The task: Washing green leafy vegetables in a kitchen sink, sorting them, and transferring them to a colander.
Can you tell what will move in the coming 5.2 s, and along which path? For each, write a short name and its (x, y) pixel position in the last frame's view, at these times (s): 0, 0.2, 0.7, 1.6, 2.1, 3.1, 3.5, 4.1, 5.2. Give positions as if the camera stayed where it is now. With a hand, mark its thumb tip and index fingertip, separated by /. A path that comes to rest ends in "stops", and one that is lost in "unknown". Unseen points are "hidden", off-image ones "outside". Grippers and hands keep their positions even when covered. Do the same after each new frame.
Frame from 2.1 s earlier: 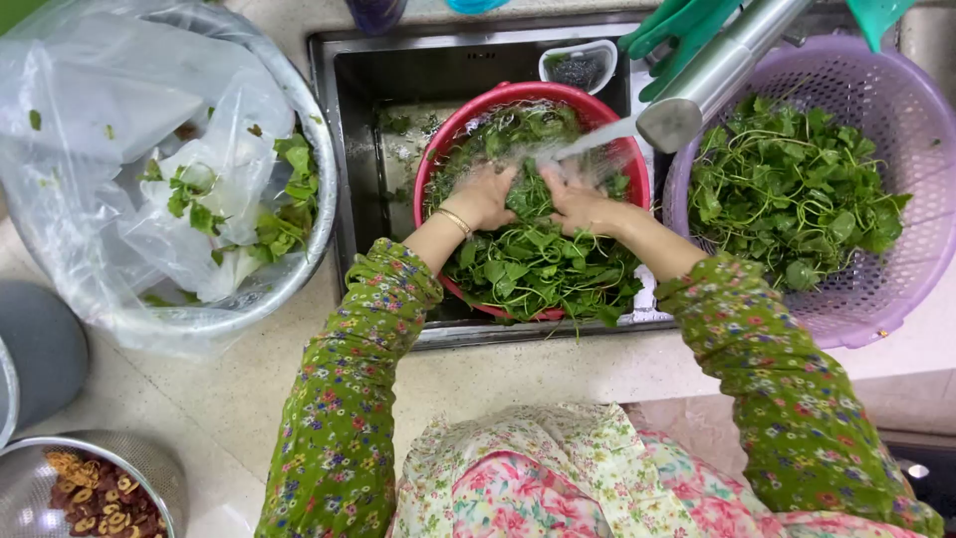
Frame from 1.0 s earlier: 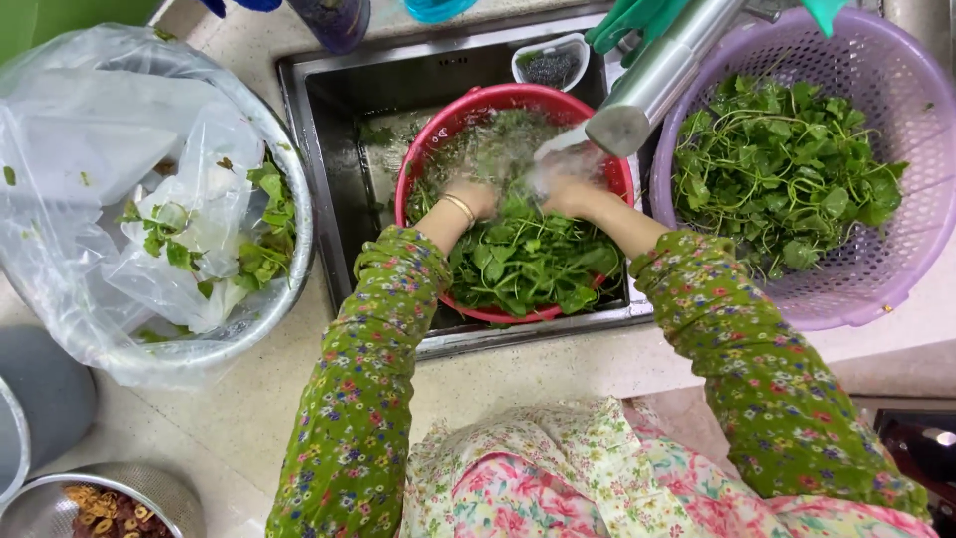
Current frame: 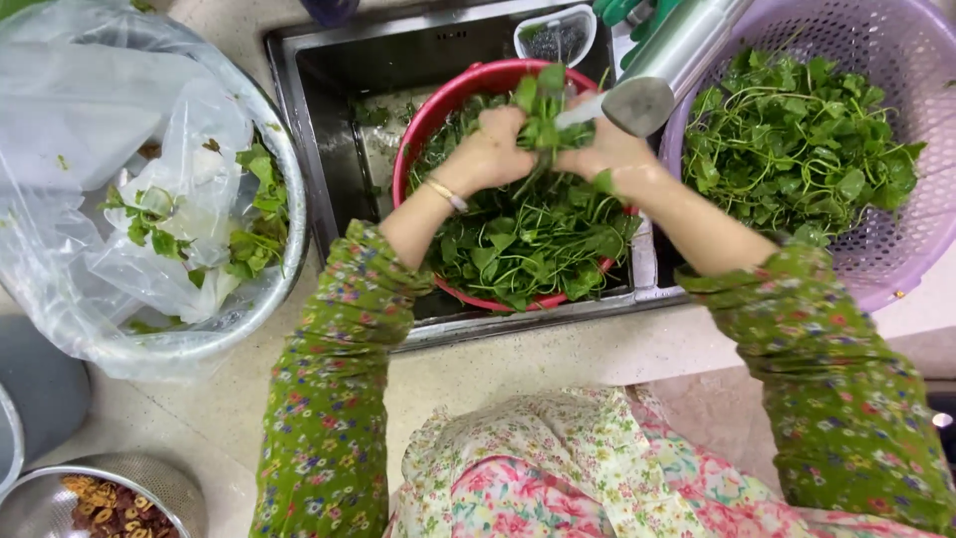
bunch of leafy greens: (547, 120) (564, 142) (520, 171) (790, 124) (790, 124) hidden hidden hidden hidden
bunch of leafy greens: hidden hidden hidden hidden (509, 205) (520, 210) (515, 174) (507, 201) (523, 163)
left hand: (548, 159)/(529, 137) (541, 190)/(543, 131) (499, 169)/(498, 140) (587, 140)/(631, 107) (470, 200)/(487, 154) (488, 228)/(499, 163) (484, 205)/(500, 158) (485, 215)/(496, 153) (487, 181)/(496, 157)
right hand: (543, 167)/(565, 118) (575, 171)/(569, 112) (546, 171)/(538, 134) (797, 158)/(849, 96) (544, 194)/(536, 158) (547, 247)/(543, 187) (544, 190)/(531, 159) (528, 237)/(520, 148) (545, 174)/(526, 133)

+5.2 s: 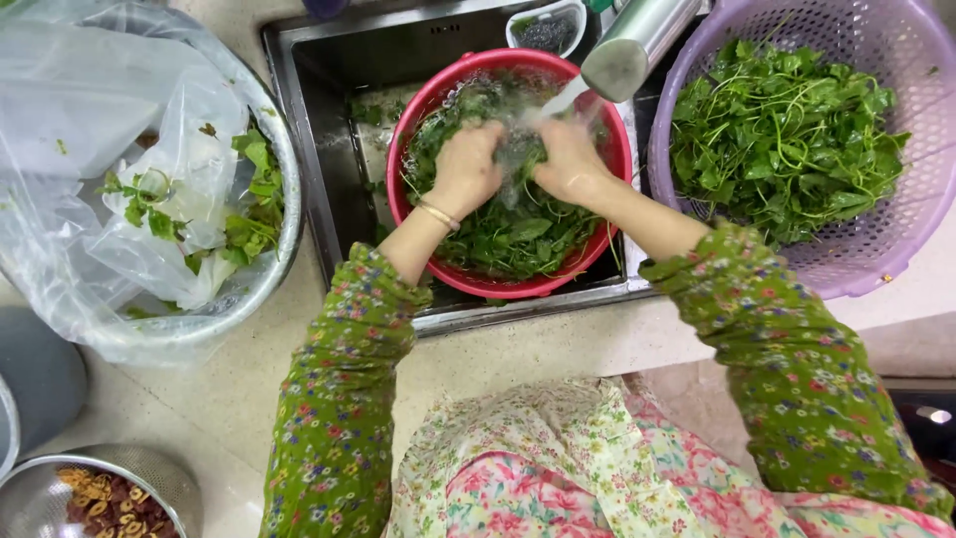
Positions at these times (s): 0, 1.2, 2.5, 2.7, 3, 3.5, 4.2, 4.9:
bunch of leafy greens: (517, 157) (532, 163) (791, 109) (812, 111) (812, 111) hidden hidden hidden
bunch of leafy greens: hidden hidden hidden hidden (475, 199) (495, 151) (504, 200) (502, 168)
left hand: (481, 175)/(489, 151) (509, 177)/(508, 137) (745, 124)/(791, 35) (535, 139)/(568, 89) (459, 233)/(450, 148) (484, 172)/(493, 134) (472, 230)/(475, 203) (463, 188)/(488, 131)
right hand: (538, 166)/(519, 125) (546, 168)/(538, 144) (845, 139)/(912, 59) (690, 186)/(673, 123) (528, 233)/(503, 138) (543, 183)/(528, 145) (540, 221)/(547, 203) (532, 199)/(523, 134)

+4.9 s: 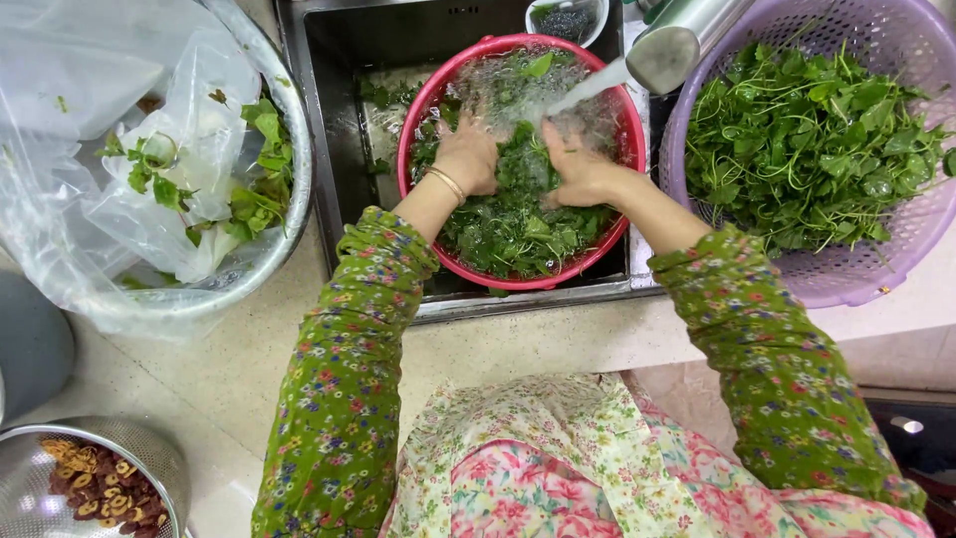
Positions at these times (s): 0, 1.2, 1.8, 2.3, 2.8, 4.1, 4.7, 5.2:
bunch of leafy greens: (523, 167) (526, 190) (495, 205) (490, 189) (520, 199) (514, 161) (872, 167) (843, 178)
single green leaf: hidden hidden (413, 241) (233, 260) hidden hidden hidden hidden
left hand: (482, 184)/(513, 129) (466, 210)/(502, 148) (424, 230)/(424, 212) (245, 235)/(198, 186) (482, 214)/(496, 173) (502, 177)/(510, 140) (797, 234)/(906, 89) (471, 256)/(488, 155)
right hand: (552, 202)/(548, 136) (580, 208)/(565, 173) (528, 236)/(527, 145) (532, 199)/(522, 168) (537, 243)/(528, 140) (542, 194)/(545, 137) (840, 238)/outside (562, 286)/(557, 169)

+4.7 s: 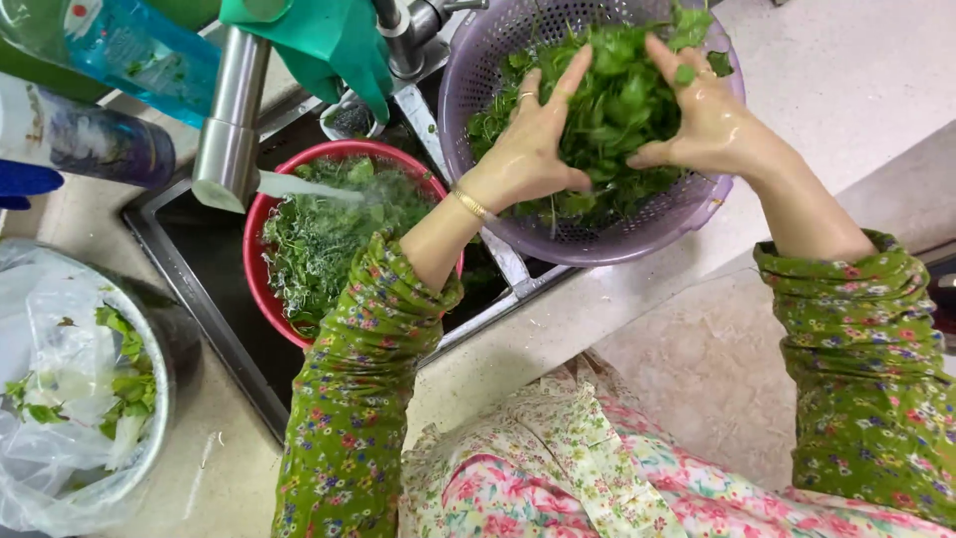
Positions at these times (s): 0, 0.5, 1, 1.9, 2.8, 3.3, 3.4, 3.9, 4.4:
bunch of leafy greens: hidden (396, 273) (432, 241) (429, 235) (431, 250) (423, 222) (424, 243) (420, 214) (426, 249)
left hand: (591, 178)/(585, 42) (381, 311)/(360, 221) (390, 253)/(393, 243) (393, 265)/(389, 218) (393, 276)/(387, 228) (359, 269)/(349, 216) (365, 288)/(353, 211) (388, 256)/(378, 213) (378, 281)/(372, 200)
right hand: (639, 164)/(654, 40) (454, 302)/(402, 210) (453, 250)/(436, 213) (444, 240)/(420, 222) (450, 258)/(453, 247) (448, 241)/(408, 186) (455, 273)/(403, 198) (413, 235)/(385, 191) (444, 275)/(394, 191)

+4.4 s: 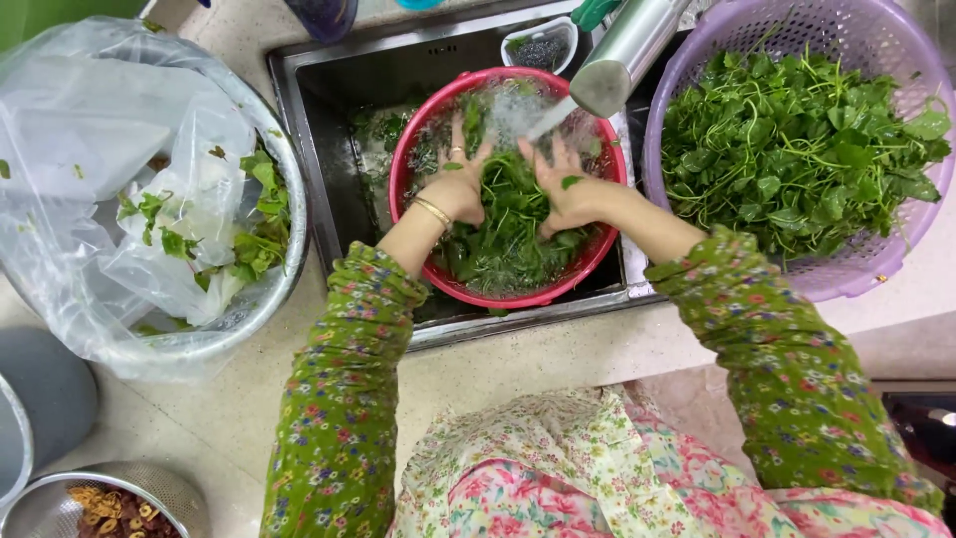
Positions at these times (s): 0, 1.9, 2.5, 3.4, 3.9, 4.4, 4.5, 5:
bunch of leafy greens: (511, 202) (799, 119) hidden hidden hidden hidden hidden hidden
bunch of leafy greens: hidden (488, 210) (544, 153) (537, 157) (523, 222) (575, 175) (567, 177) (518, 201)
left hand: (467, 220)/(489, 133) (445, 228)/(445, 198) (493, 186)/(501, 129) (498, 189)/(496, 144) (487, 216)/(477, 198) (523, 190)/(522, 157) (519, 200)/(515, 146) (493, 211)/(483, 188)
right hand: (541, 238)/(523, 133) (530, 240)/(524, 193) (556, 183)/(556, 125) (553, 190)/(540, 125) (564, 223)/(560, 211) (595, 188)/(598, 144) (599, 197)/(588, 140) (543, 216)/(529, 188)

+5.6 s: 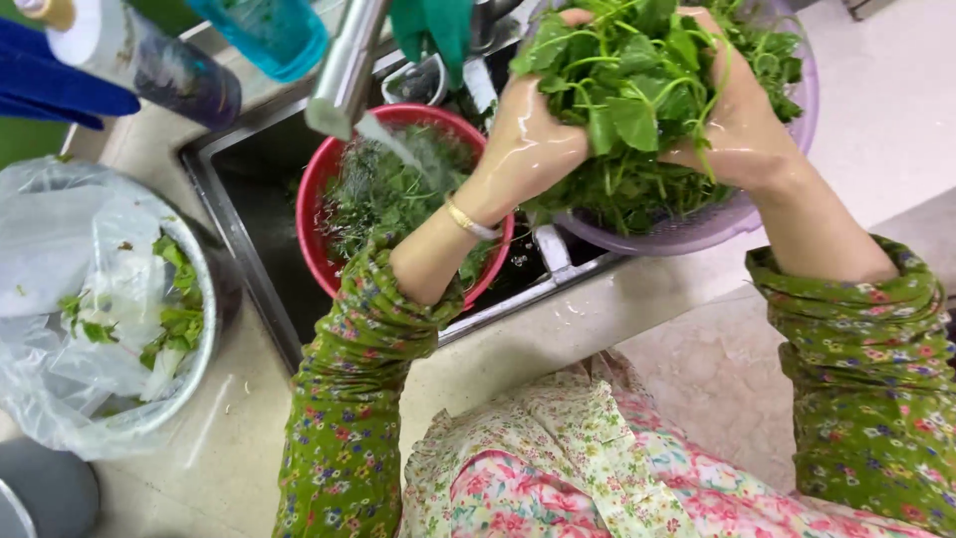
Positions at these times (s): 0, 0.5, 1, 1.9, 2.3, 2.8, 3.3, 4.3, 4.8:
bunch of leafy greens: (627, 78) (670, 96) (637, 106) stops
bunch of leafy greens: hidden hidden (407, 228) (461, 195) (437, 211) (453, 198) (447, 200) (453, 192) (455, 179)
left hand: (618, 118)/(593, 37) (556, 158)/(593, 49) (478, 212)/(486, 166) (440, 212)/(441, 175) (419, 270)/(418, 193) (434, 210)/(434, 181) (405, 235)/(411, 182) (420, 221)/(424, 174) (445, 204)/(440, 172)
right hand: (629, 156)/(645, 24) (744, 187)/(723, 61) (607, 164)/(593, 151) (490, 198)/(474, 173) (489, 215)/(423, 156) (482, 202)/(462, 166) (512, 203)/(477, 180) (504, 206)/(468, 145) (468, 181)/(447, 154)

